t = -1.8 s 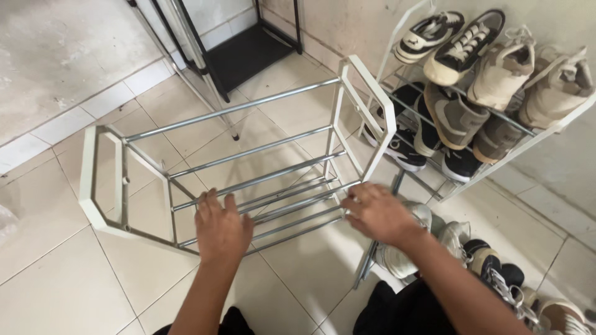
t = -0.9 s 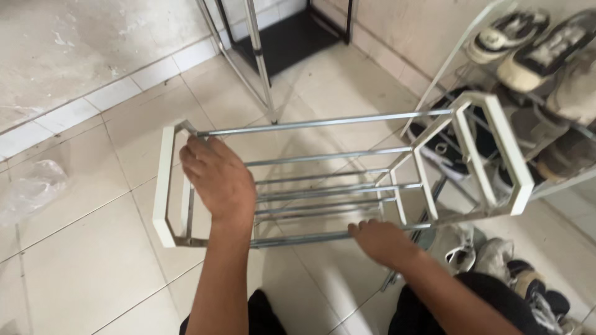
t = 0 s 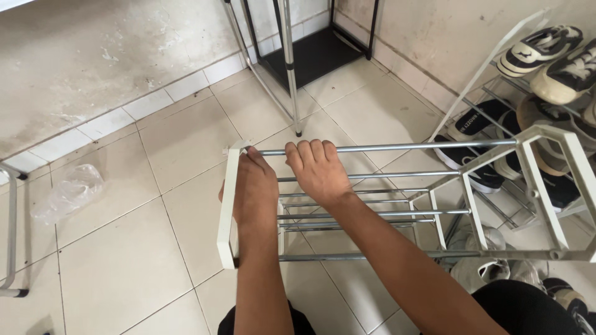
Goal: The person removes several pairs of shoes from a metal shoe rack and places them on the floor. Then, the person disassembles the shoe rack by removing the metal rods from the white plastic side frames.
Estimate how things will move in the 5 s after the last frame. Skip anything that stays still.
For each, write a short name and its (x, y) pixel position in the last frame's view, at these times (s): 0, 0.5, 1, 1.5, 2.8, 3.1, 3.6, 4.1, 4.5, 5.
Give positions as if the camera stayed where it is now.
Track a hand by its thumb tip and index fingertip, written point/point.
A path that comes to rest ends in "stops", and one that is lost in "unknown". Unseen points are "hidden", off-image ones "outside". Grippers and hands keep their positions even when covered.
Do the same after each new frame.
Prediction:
white-framed shoe rack with metal rods: (382, 205) (381, 219) (385, 220) (383, 217) (380, 216) (381, 219) (384, 218) (396, 226) (391, 226) (378, 230)
metal rod: (386, 147) (394, 160) (394, 163) (398, 162) (399, 163) (399, 161) (395, 154) (383, 166) (384, 170) (372, 169)
left hand: (252, 154)/(257, 172) (254, 153)/(255, 165) (257, 154)/(257, 171) (257, 150)/(263, 165) (254, 137)/(263, 152) (266, 139)/(264, 151) (274, 148)/(252, 152) (279, 179)/(239, 166) (288, 184)/(241, 163) (495, 184)/(505, 157)
right hand: (296, 162)/(293, 142) (284, 156)/(301, 162) (275, 172)/(266, 153) (261, 157)/(278, 159) (276, 160)/(279, 159) (284, 157)/(287, 154) (440, 177)/(450, 155) (502, 175)/(537, 158) (504, 176)/(536, 166) (519, 177)/(556, 140)

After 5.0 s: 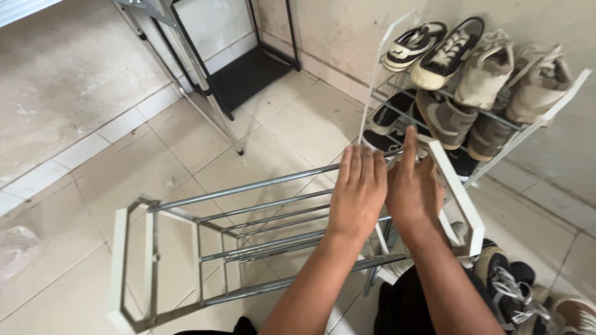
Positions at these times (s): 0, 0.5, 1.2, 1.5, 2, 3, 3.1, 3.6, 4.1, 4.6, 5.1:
white-framed shoe rack with metal rods: (284, 237) (293, 242) (291, 248) (291, 244) (291, 243) (288, 240) (288, 240) (289, 237) (287, 237) (281, 235) (280, 236)
metal rod: (275, 181) (271, 187) (266, 196) (266, 192) (267, 188) (264, 202) (263, 202) (263, 198) (259, 202) (255, 186) (249, 188)
left hand: (374, 175)/(374, 151) (387, 156)/(379, 160) (399, 154)/(371, 168) (399, 153)/(370, 169) (380, 151)/(369, 156) (382, 146)/(367, 156) (379, 145)/(365, 155) (368, 147)/(361, 151) (360, 147)/(354, 152) (353, 147)/(351, 146) (344, 141)/(341, 144)
right hand: (395, 165)/(413, 128) (398, 153)/(408, 157) (407, 146)/(406, 157) (405, 145)/(406, 158) (402, 144)/(404, 154) (391, 152)/(397, 154) (388, 150)/(396, 151) (386, 134)/(389, 151) (378, 134)/(384, 150) (368, 136)/(373, 137) (356, 118)/(360, 134)

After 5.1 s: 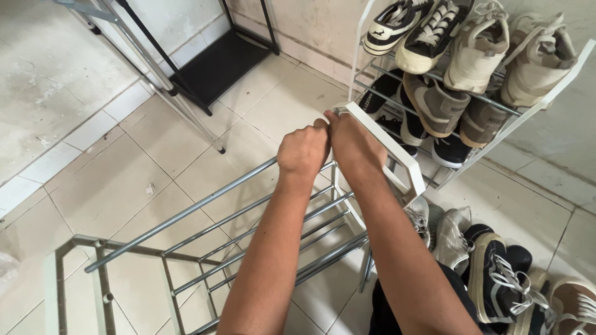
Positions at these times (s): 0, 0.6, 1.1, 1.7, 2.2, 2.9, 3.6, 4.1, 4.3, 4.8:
white-framed shoe rack with metal rods: (256, 244) (251, 239) (248, 241) (254, 237) (242, 240) (248, 223) (273, 202) (263, 224) (264, 229) (261, 244)
metal rod: (219, 194) (217, 205) (215, 211) (219, 217) (213, 183) (212, 182) (156, 185) (212, 192) (226, 192) (234, 204)
left hand: (318, 132)/(315, 135) (316, 132)/(313, 137) (312, 134)/(312, 140) (315, 131)/(314, 141) (302, 143)/(300, 119) (315, 132)/(306, 116) (303, 156)/(281, 164) (317, 151)/(311, 150) (326, 153)/(327, 139) (337, 185)/(341, 173)
right hand: (325, 110)/(333, 126) (323, 112)/(333, 130) (320, 111)/(334, 133) (317, 113)/(334, 140) (343, 127)/(351, 124) (343, 123)/(352, 129) (389, 113)/(394, 114) (354, 116)/(364, 120) (355, 126)/(357, 110) (371, 187)/(362, 175)

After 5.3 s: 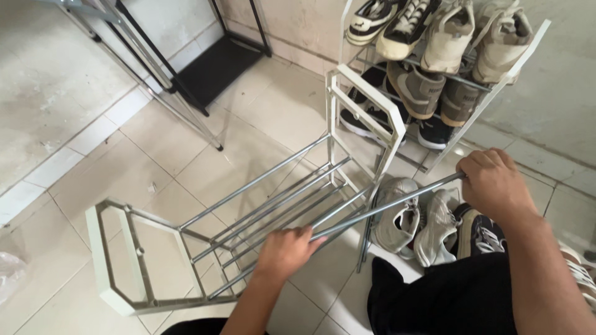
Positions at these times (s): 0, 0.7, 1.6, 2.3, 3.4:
metal rod: (363, 215) (317, 211) (368, 215) (370, 207) (368, 204)
left hand: (321, 239)/(303, 235) (261, 229)/(261, 220) (362, 242)/(352, 248) (351, 246)/(337, 223) (334, 248)/(334, 226)
right hand: (467, 174)/(459, 165) (375, 191)/(366, 181) (359, 225)/(366, 215) (358, 235)/(359, 229) (343, 231)/(345, 212)

